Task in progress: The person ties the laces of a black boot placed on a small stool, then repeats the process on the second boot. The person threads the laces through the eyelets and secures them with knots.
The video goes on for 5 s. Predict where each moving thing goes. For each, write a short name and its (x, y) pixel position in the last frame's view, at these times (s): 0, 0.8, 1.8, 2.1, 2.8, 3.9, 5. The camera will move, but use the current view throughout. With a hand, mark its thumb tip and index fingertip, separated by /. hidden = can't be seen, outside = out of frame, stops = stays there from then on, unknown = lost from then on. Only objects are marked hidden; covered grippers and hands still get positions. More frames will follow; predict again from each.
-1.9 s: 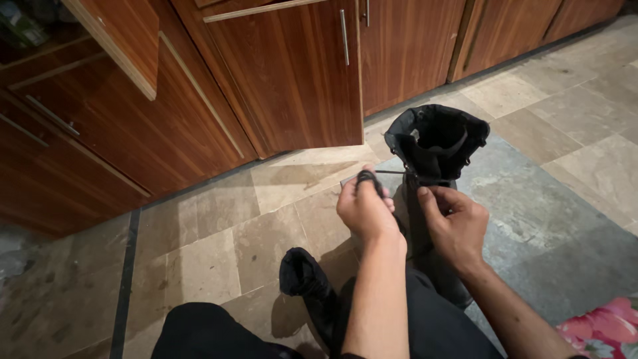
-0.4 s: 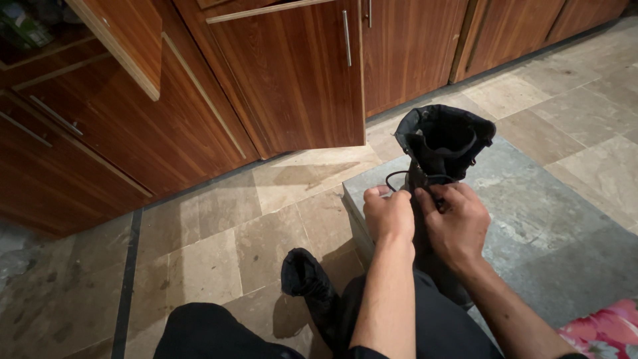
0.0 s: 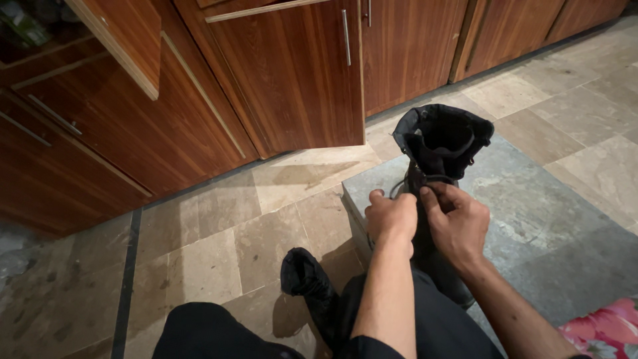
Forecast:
black bootlace: (398, 186) (428, 183) (450, 201) (463, 168) (457, 190) (465, 186) (472, 177)
left hand: (407, 200)/(379, 193) (423, 172)/(416, 175) (448, 203)/(452, 190) (404, 151)/(426, 161) (466, 193)/(469, 187) (446, 182)/(456, 191) (446, 172)/(437, 203)
right hand: (425, 191)/(431, 183) (435, 190)/(429, 189) (478, 198)/(459, 197) (529, 183)/(523, 175) (475, 192)/(463, 192) (488, 185)/(483, 182) (490, 184)/(483, 180)

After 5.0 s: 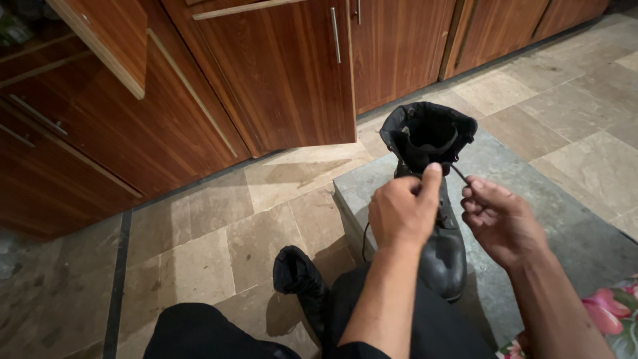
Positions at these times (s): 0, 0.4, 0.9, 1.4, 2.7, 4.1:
black leather boot: (432, 184) (432, 184) (431, 179) (432, 180) (439, 175) (435, 172)
black bootlace: (461, 177) (458, 188) (461, 231) (451, 220) (458, 209) (454, 223)
left hand: (435, 172)/(427, 203) (458, 190)/(443, 182) (443, 185)/(441, 188) (430, 176)/(431, 181) (449, 172)/(441, 177) (450, 169)/(445, 171)
right hand: (479, 184)/(472, 179) (469, 187)/(461, 181) (473, 179)/(470, 178) (441, 179)/(444, 178) (457, 175)/(461, 167) (450, 183)/(449, 180)

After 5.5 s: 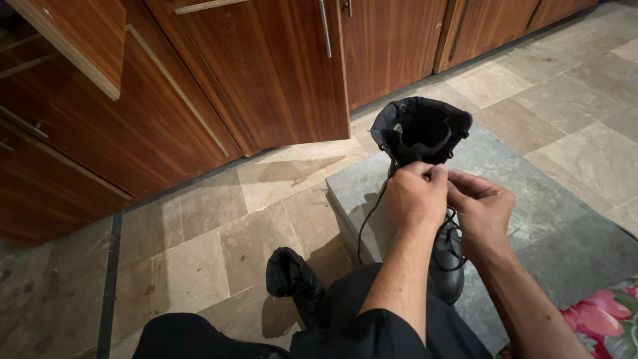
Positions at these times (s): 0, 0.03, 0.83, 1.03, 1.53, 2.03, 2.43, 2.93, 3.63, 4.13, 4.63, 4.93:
black leather boot: (425, 173) (425, 173) (425, 173) (426, 173) (426, 171) (427, 170) (430, 168) (430, 167) (428, 169) (423, 189) stops
black bootlace: (448, 224) (448, 225) (445, 223) (446, 224) (445, 225) (448, 224) (448, 224) (448, 233) (453, 232) (457, 179) (433, 171) (434, 176)
left hand: (442, 166)/(435, 169) (443, 166)/(435, 170) (442, 166)/(436, 171) (444, 164)/(436, 170) (445, 166)/(435, 169) (443, 163)/(436, 166) (447, 164)/(441, 168) (450, 161)/(443, 167) (445, 150)/(448, 156) (424, 191)/(418, 191) (354, 166)/(384, 164) (350, 160)/(379, 177)
right hand: (444, 180)/(445, 174) (444, 180)/(446, 174) (445, 176)/(446, 174) (445, 176)/(448, 172) (445, 175)/(445, 173) (446, 174)/(443, 175) (449, 173)/(445, 172) (448, 170)/(450, 171) (449, 176)/(450, 173) (468, 180)/(472, 173) (474, 175)/(467, 180) (477, 178)/(468, 183)

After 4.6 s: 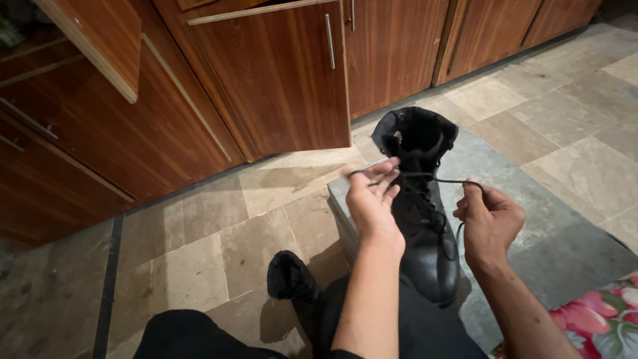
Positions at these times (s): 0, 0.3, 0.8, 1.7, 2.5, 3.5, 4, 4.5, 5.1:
black bootlace: (431, 178) (432, 183) (434, 187) (445, 193) (454, 194) (449, 195) (433, 190) (431, 188) (449, 201)
left hand: (356, 171)/(384, 170) (352, 166)/(379, 183) (433, 165)/(438, 167) (445, 193)/(455, 191) (430, 193)/(428, 227) (413, 176)/(401, 185) (404, 171)/(399, 187) (398, 168)/(392, 171) (414, 186)/(407, 198)
right hand: (470, 183)/(463, 188) (472, 186)/(464, 191) (447, 192)/(451, 200) (452, 193)/(444, 188) (487, 184)/(483, 194) (448, 189)/(445, 179) (446, 173)/(456, 169) (446, 169)/(449, 172) (456, 183)/(446, 183)

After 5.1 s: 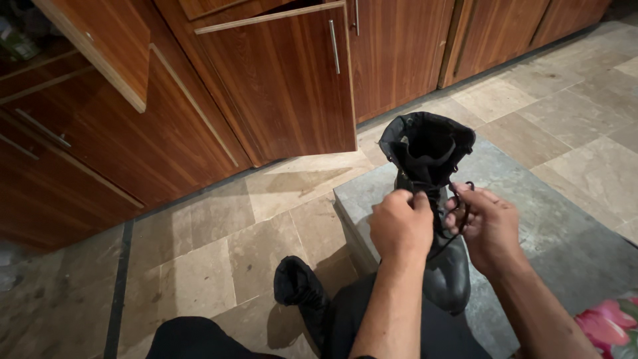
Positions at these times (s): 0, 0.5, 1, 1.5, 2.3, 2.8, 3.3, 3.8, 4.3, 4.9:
black bootlace: (459, 207) (468, 202) (460, 209) (461, 208) (455, 194) (433, 203) (431, 203) (425, 197) (425, 196) (411, 189)
left hand: (422, 193)/(416, 204) (485, 235)/(456, 225) (424, 175)/(429, 201) (442, 197)/(436, 212) (407, 176)/(416, 198) (429, 202)/(420, 217) (428, 193)/(416, 209) (411, 183)/(399, 187) (410, 176)/(399, 177) (400, 173)/(402, 179)
right hand: (466, 189)/(456, 189) (489, 186)/(471, 187) (498, 193)/(484, 195) (472, 190)/(486, 190) (483, 193)/(483, 200) (434, 211)/(432, 203) (431, 210)/(431, 201) (430, 210)/(431, 201) (427, 210)/(428, 198) (408, 191)/(409, 186)

